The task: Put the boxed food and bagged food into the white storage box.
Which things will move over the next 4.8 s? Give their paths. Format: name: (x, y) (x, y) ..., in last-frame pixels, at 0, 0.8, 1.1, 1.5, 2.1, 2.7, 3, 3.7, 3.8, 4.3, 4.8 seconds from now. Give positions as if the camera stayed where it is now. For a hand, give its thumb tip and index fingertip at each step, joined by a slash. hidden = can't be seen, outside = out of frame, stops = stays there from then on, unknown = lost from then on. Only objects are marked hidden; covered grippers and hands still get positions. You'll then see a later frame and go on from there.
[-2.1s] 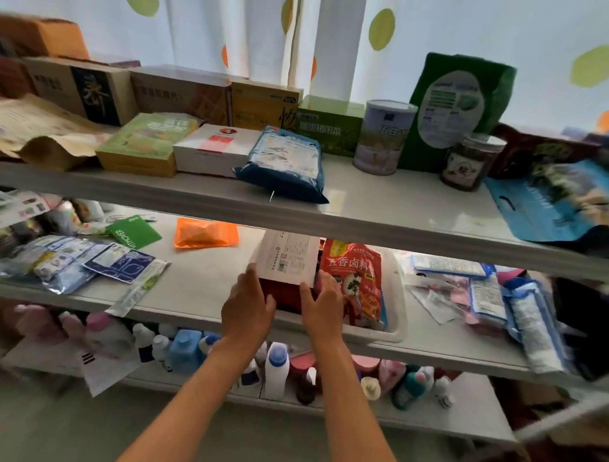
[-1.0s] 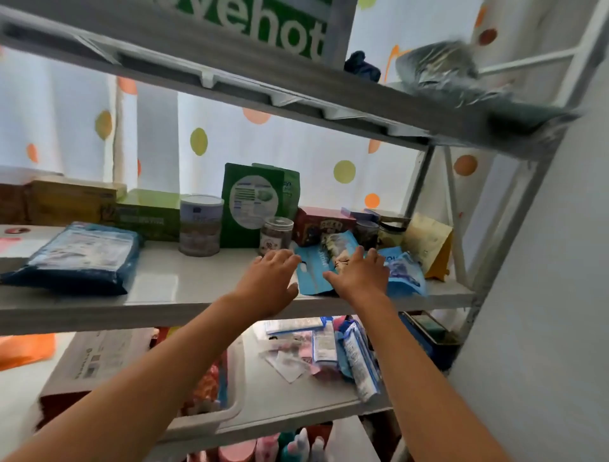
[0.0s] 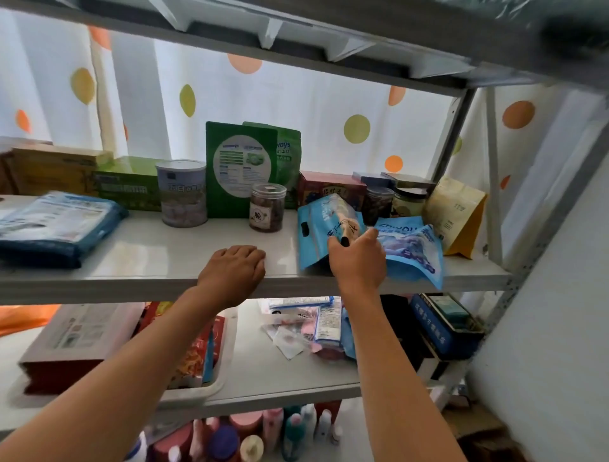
blue black-fungus bag: (328, 229) (318, 265) (264, 332) outside outside outside outside outside outside outside outside
left hand: (263, 262)/(264, 248) (280, 284)/(290, 290) (249, 367)/(243, 349) outside outside outside outside outside outside outside outside
right hand: (335, 236)/(367, 233) (339, 297)/(354, 290) (270, 419)/(285, 392) outside outside outside outside outside outside outside outside

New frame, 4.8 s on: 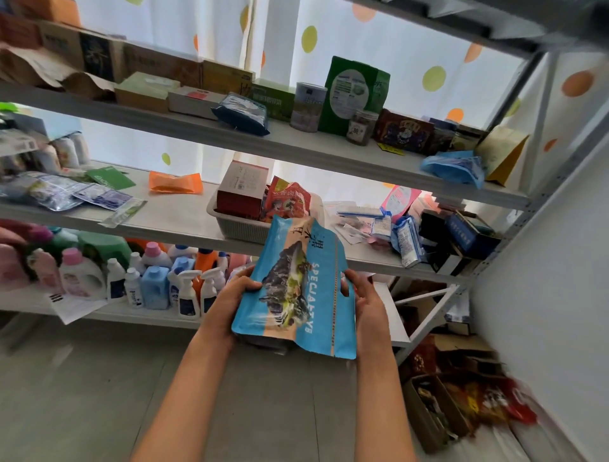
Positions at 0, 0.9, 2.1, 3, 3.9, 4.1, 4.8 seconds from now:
blue black-fungus bag: (297, 286) (333, 294) (414, 149) (413, 130) (406, 144) stops
blue ZHIYOU dried blueberry pouch: (454, 167) (454, 167) (454, 167) (450, 167) (461, 179) (461, 182) (434, 254)
left hand: (263, 290)/(271, 272) (330, 285)/(319, 282) (435, 140)/(426, 136) (445, 133)/(443, 132) (454, 187)/(445, 163) (452, 190)/(445, 166) (432, 269)/(429, 262)
right hand: (354, 276)/(337, 275) (354, 279)/(339, 281) (430, 132)/(428, 135) (436, 157)/(455, 157) (457, 182)/(460, 181) (466, 193)/(482, 186) (463, 262)/(454, 265)

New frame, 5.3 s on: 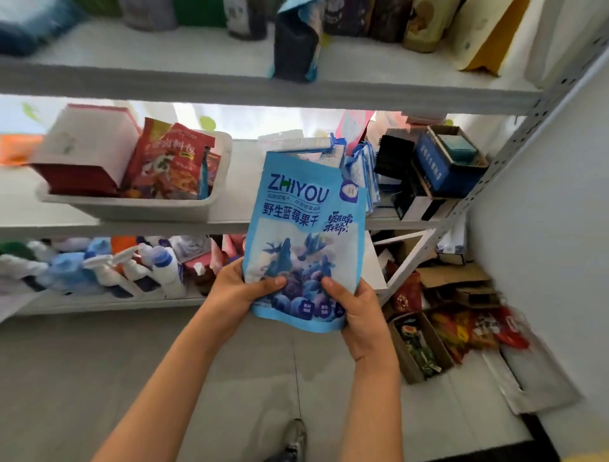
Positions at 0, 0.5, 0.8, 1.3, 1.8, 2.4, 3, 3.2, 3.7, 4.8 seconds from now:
blue ZHIYOU dried blueberry pouch: (304, 243) (85, 269) outside outside outside outside (21, 345) (62, 345) (86, 349) (188, 228)
left hand: (282, 287)/(279, 267) (14, 331)/outside outside outside outside outside outside outside outside (148, 255)/(122, 230)
right hand: (319, 282)/(321, 264) (64, 341)/(99, 309) outside/(8, 325) outside outside outside (54, 389)/(31, 389) (81, 393)/(64, 387) (96, 399)/(78, 406) (174, 247)/(193, 233)

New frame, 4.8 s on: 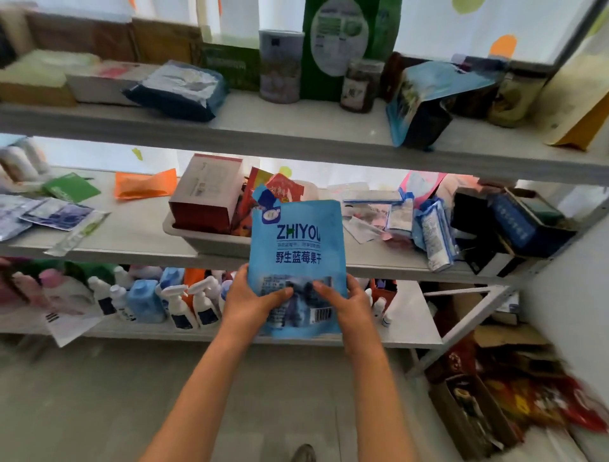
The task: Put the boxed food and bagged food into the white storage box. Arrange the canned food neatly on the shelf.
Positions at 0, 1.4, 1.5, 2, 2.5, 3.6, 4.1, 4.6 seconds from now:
blue ZHIYOU dried blueberry pouch: (297, 267) (288, 202) (288, 202) (282, 205) stops
yellow pear tea pouch: (576, 100) (576, 100) (576, 100) (576, 100) (576, 100) (585, 97) (579, 106) (590, 120)
left hand: (292, 290)/(265, 265) (287, 217)/(293, 195) (288, 217)/(294, 194) (316, 211)/(328, 190) (436, 181)/(465, 154) (507, 148)/(503, 138) (506, 147)/(502, 137) (545, 143)/(539, 150)
right hand: (314, 285)/(324, 273) (293, 227)/(294, 213) (293, 223)/(297, 215) (332, 221)/(342, 214) (473, 199)/(493, 185) (568, 115)/(605, 112) (575, 133)/(580, 140) (593, 156)/(592, 159)

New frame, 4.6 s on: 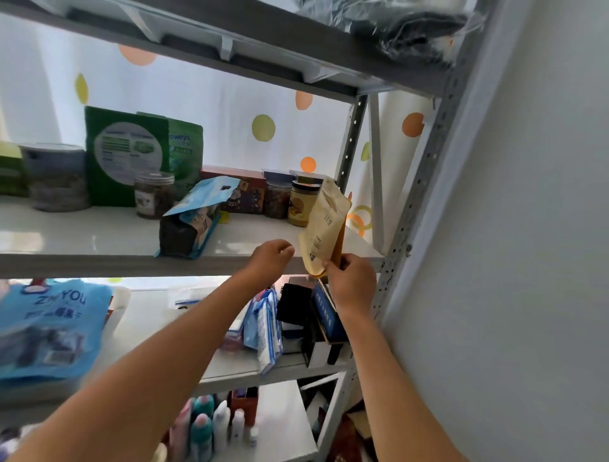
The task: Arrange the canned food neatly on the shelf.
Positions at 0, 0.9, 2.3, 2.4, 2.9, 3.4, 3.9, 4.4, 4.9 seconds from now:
yellow pear tea pouch: (324, 227) outside outside outside outside hidden outside outside outside
left hand: (292, 247)/(295, 252) outside outside outside outside outside outside outside outside
right hand: (325, 257)/(331, 259) outside outside outside outside outside outside outside outside

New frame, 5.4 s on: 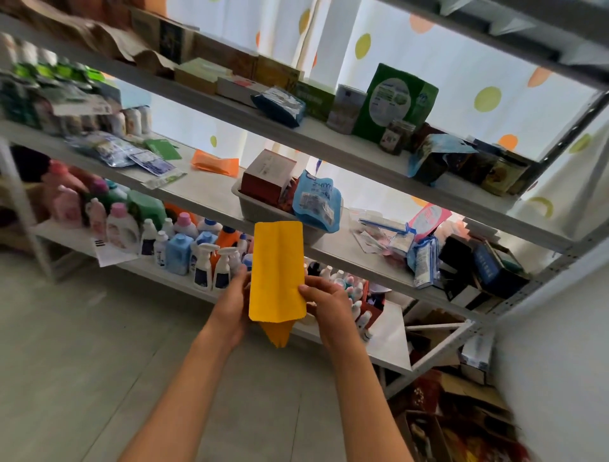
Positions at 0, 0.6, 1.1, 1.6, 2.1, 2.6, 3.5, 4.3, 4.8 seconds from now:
yellow pear tea pouch: (278, 278) (293, 267) (321, 236) (320, 190) (315, 191) (320, 192) (316, 187) (316, 187) hidden
left hand: (251, 263)/(267, 266) (262, 266)/(272, 264) (298, 228)/(292, 224) (309, 187)/(306, 180) (308, 177)/(304, 168) (316, 180)/(313, 178) (328, 118)/(331, 120) (354, 120)/(340, 99) (354, 120)/(337, 96)
right hand: (300, 286)/(297, 280) (314, 275)/(328, 274) (338, 247)/(345, 244) (336, 193)/(342, 194) (328, 186)/(335, 195) (334, 189)/(335, 194) (344, 140)/(345, 145) (359, 90)/(360, 88) (365, 89)/(356, 91)

